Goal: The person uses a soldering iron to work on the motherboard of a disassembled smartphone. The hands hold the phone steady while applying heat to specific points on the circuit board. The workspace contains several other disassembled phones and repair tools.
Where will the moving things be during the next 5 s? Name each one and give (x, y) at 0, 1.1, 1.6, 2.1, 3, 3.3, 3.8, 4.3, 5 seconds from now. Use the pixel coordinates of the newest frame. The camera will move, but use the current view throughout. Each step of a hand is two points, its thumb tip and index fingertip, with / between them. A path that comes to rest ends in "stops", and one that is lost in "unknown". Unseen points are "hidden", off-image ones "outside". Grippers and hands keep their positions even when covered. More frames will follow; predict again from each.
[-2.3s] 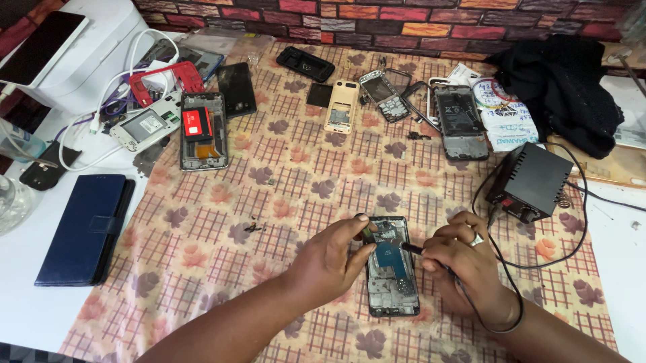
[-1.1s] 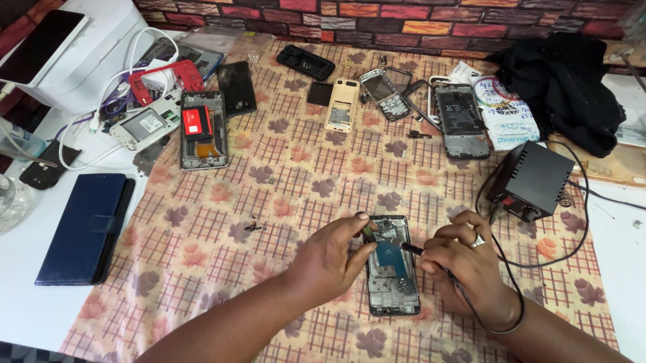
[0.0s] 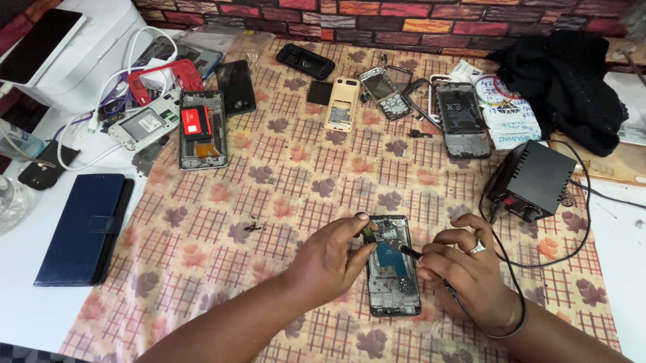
black corded soldering iron: (416, 255) (418, 253) (417, 254) (425, 248) (420, 252) (424, 246) (429, 244) (425, 246) (430, 237)
right hand: (416, 265)/(425, 260) (419, 263)/(426, 257) (417, 264)/(425, 258) (428, 253)/(433, 250) (420, 261)/(427, 257) (427, 249)/(433, 244) (434, 248)/(437, 243) (428, 251)/(433, 246) (437, 238)/(440, 235)

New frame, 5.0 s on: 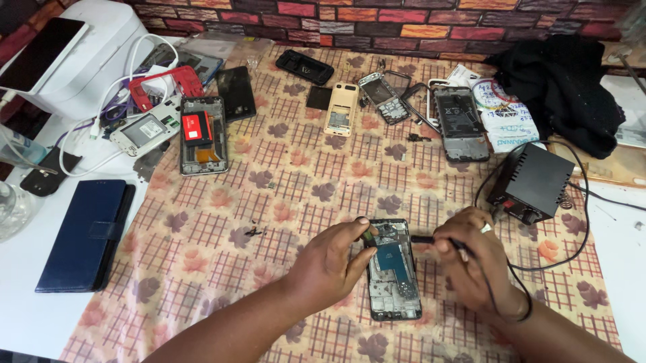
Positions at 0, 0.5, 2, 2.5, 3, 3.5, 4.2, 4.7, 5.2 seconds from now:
right hand: (436, 241)/(438, 238) (448, 240)/(448, 234) (436, 250)/(439, 246) (454, 239)/(453, 233) (446, 241)/(448, 235) (438, 248)/(442, 243) (445, 244)/(446, 240) stops

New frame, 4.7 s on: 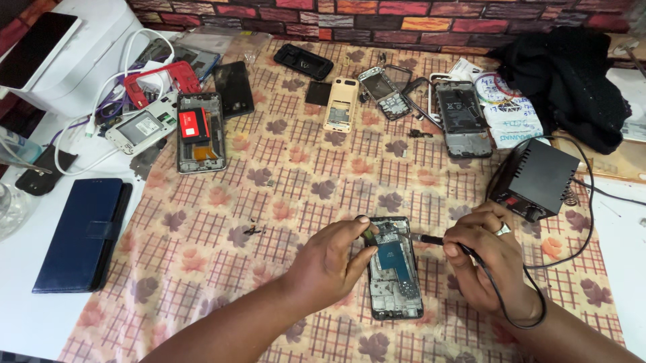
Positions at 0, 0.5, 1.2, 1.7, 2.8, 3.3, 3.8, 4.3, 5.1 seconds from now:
right hand: (447, 243)/(448, 237) (445, 242)/(447, 238) (456, 233)/(457, 232) (454, 236)/(453, 233) (442, 247)/(444, 243) stops

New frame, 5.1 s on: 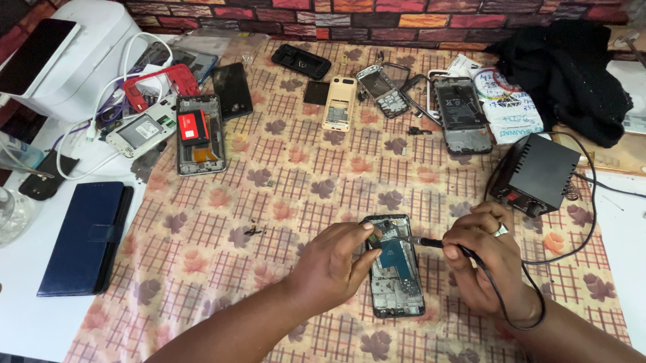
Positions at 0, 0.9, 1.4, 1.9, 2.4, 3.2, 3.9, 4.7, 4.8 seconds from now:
black corded soldering iron: (438, 244) (435, 246) (441, 237) (436, 241) (429, 253) (435, 242) (428, 251) (436, 236) (442, 227)
right hand: (445, 244)/(447, 240) (440, 247)/(443, 243) (454, 234)/(454, 231) (446, 240)/(446, 237) (434, 258)/(437, 257) (447, 241)/(446, 236) (432, 254)/(435, 254) (446, 229)/(441, 231) (456, 222)/(451, 217)

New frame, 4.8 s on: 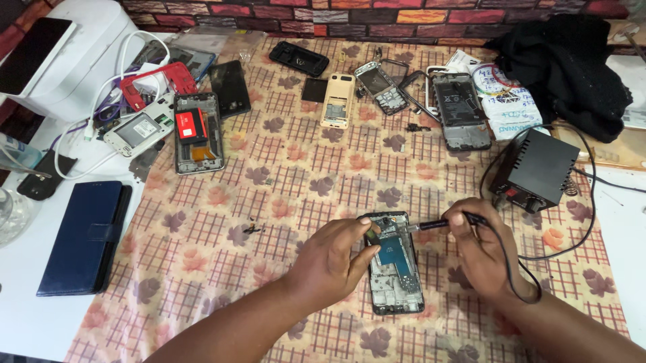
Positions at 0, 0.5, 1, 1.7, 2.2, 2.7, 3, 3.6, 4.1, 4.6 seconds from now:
black corded soldering iron: (440, 224) (432, 235) (429, 243) (436, 237) (433, 240) (431, 242) (438, 239) (433, 242) (432, 242) (437, 239)
right hand: (454, 219)/(449, 214) (443, 234)/(443, 231) (434, 244)/(436, 241) (447, 236)/(446, 231) (443, 238)/(444, 235) (439, 243)/(439, 240) (450, 238)/(450, 234) (442, 241)/(442, 236) (440, 243)/(441, 239) (448, 238)/(448, 233)

